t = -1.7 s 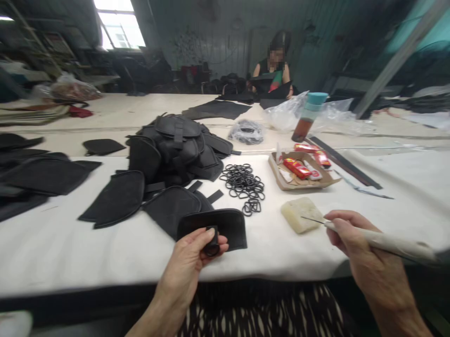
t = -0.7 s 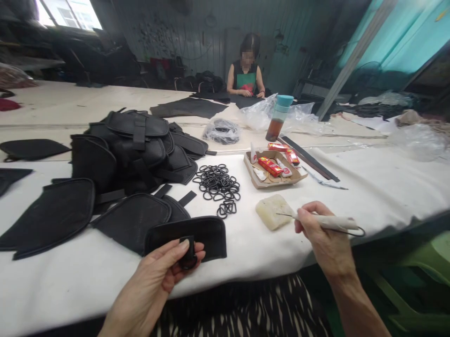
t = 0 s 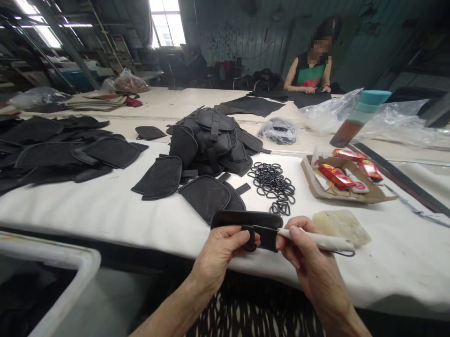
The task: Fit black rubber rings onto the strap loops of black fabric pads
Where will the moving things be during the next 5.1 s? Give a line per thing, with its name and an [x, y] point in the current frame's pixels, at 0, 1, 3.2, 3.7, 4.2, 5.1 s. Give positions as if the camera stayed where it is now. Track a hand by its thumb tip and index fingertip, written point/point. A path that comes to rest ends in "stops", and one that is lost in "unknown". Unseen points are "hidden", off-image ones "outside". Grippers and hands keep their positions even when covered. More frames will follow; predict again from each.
awl with white wrapped handle: [311, 240] [314, 244] hidden hidden [331, 263] [340, 245]
black fabric pad with strap: [246, 227] [247, 226] [89, 146] stops
black fabric pad with strap: [159, 177] [159, 177] [144, 175] [212, 211] [212, 216] [218, 212]
left hand: [254, 232]/[259, 234] [246, 227]/[252, 235] [150, 167]/[143, 162] [191, 226]/[216, 213] [198, 221]/[208, 195] [228, 182]/[218, 185]
right hand: [290, 225]/[289, 235] [289, 241]/[288, 238] unknown

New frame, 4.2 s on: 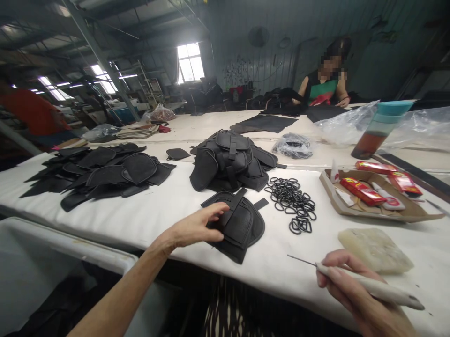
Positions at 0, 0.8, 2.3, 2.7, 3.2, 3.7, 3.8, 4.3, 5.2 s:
awl with white wrapped handle: [360, 282] [369, 264] [286, 237] [282, 242] [277, 249] [296, 229] [301, 225] [287, 283] [290, 275]
black fabric pad with strap: [234, 227] [242, 224] [267, 270] [264, 268] [257, 263] [273, 262] [275, 258] [263, 239] [261, 247]
black rubber D-ring: hidden hidden [274, 212] [267, 219] [263, 231] [259, 228] [258, 227] hidden hidden
left hand: [222, 232]/[230, 208] [248, 196]/[240, 199] [271, 230]/[268, 237] [268, 228]/[271, 229] [264, 228]/[268, 221] [269, 230]/[271, 225] [266, 232]/[264, 225] [263, 233]/[269, 248] [262, 243]/[270, 263]
right hand: [326, 264]/[325, 278] [342, 241]/[333, 237] [287, 222]/[278, 220] [279, 231]/[270, 230] [273, 239]/[265, 240] [273, 223]/[282, 220] [276, 219]/[286, 216] [273, 265]/[265, 265] [275, 258]/[279, 260]

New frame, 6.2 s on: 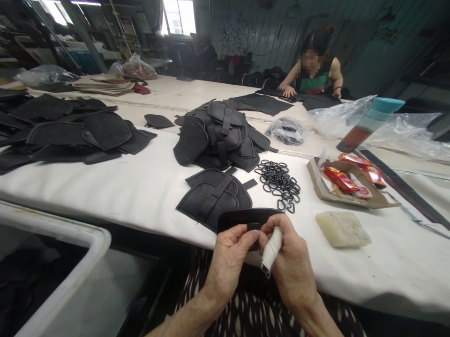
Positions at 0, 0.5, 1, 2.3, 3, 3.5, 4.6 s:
awl with white wrapped handle: [273, 247] [301, 249] [296, 222] outside [425, 260] outside [311, 240]
black fabric pad with strap: [250, 226] [252, 228] [251, 227] [245, 223] [242, 210] [245, 213] [252, 216]
black rubber D-ring: hidden hidden [249, 248] [249, 243] [254, 229] [254, 230] [259, 235]
left hand: [258, 231]/[261, 242] [254, 226]/[261, 239] [253, 226]/[257, 233] [254, 227]/[257, 229] [255, 220]/[260, 218] [254, 219]/[260, 218] [258, 220]/[265, 225]
right hand: [261, 233]/[266, 236] [279, 232]/[286, 226] [271, 216]/[282, 215] [423, 254]/[379, 244] [385, 231]/[385, 251] [404, 238]/[398, 254] [282, 226]/[278, 233]

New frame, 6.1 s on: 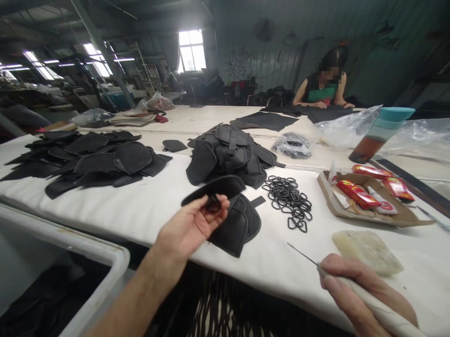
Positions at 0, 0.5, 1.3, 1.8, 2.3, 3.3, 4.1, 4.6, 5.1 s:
awl with white wrapped handle: hidden hidden [328, 240] [294, 231] [291, 233] [292, 242] [280, 303] [300, 298] [294, 288]
black fabric pad with strap: [213, 191] [152, 161] stops
black fabric pad with strap: [229, 227] [224, 222] [233, 230] [265, 264] [264, 271] [270, 268] [272, 244] [267, 246] [267, 250]
black rubber D-ring: hidden hidden hidden hidden [278, 212] [265, 229] hidden hidden hidden
left hand: [208, 198]/[216, 194] [230, 194]/[230, 193] [244, 200]/[231, 201] [270, 226]/[269, 226] [266, 229]/[267, 242] [268, 231]/[271, 231] [274, 237]/[273, 251] [275, 245]/[283, 261] [269, 252]/[282, 269]

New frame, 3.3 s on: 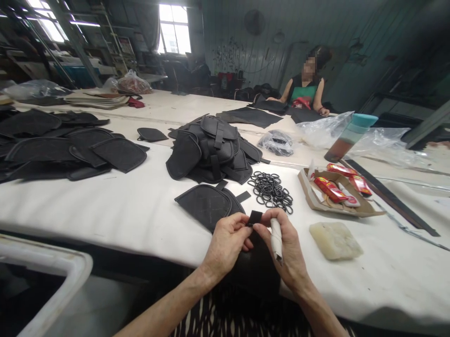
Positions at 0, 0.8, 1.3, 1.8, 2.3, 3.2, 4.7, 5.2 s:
awl with white wrapped handle: [276, 238] [266, 301] [284, 292] [278, 283] [279, 281] [289, 254] [288, 238] [332, 241]
black fabric pad with strap: [255, 264] [257, 241] [252, 243] [252, 247] [251, 249] [247, 248] [248, 233] [248, 233]
black rubber D-ring: [250, 226] hidden hidden hidden hidden [246, 276] [250, 254] [249, 253]
left hand: [254, 227]/[256, 228] [259, 234]/[258, 248] [261, 242]/[268, 257] [255, 249]/[266, 264] [264, 260]/[267, 271] [249, 248]/[258, 257] [252, 231]/[259, 241] [254, 231]/[257, 239]
right hand: [259, 225]/[263, 223] [259, 269]/[250, 286] [267, 262]/[266, 262] [268, 257]/[269, 259] [267, 257]/[269, 262] [266, 236]/[277, 239] [268, 222]/[278, 226] [303, 222]/[308, 224]

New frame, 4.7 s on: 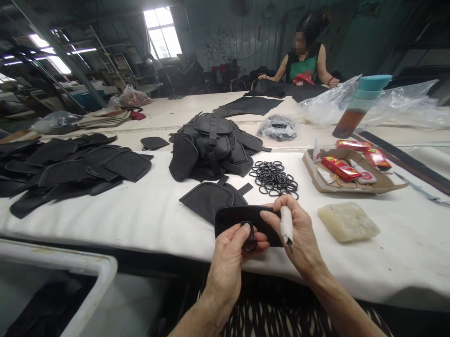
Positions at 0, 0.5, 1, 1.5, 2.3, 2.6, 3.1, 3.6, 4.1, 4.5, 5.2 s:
awl with white wrapped handle: [286, 226] [331, 224] outside [429, 236] [384, 252] [322, 242] [312, 239] [303, 238] [328, 231] [344, 250] [352, 259]
black fabric pad with strap: [248, 225] [250, 225] [247, 219] [249, 216] [251, 227] [250, 227] [248, 224] [246, 223] [246, 223] [245, 221] [219, 204]
left hand: [250, 223]/[258, 231] [252, 222]/[257, 230] [253, 221]/[253, 225] [251, 219]/[253, 223] [254, 226]/[262, 230] [252, 230]/[263, 233] [251, 228]/[263, 230] [249, 224]/[262, 229] [247, 223]/[255, 233] [245, 219]/[251, 228] [212, 209]/[221, 210]
right hand: [264, 212]/[276, 215] [299, 208]/[307, 209] [416, 224]/[405, 234] [380, 214]/[387, 236] [343, 230]/[340, 239] [290, 226]/[292, 237] [282, 225]/[284, 236] [274, 229]/[276, 234] [297, 223]/[299, 228] [316, 240]/[313, 243] [320, 244]/[318, 264]

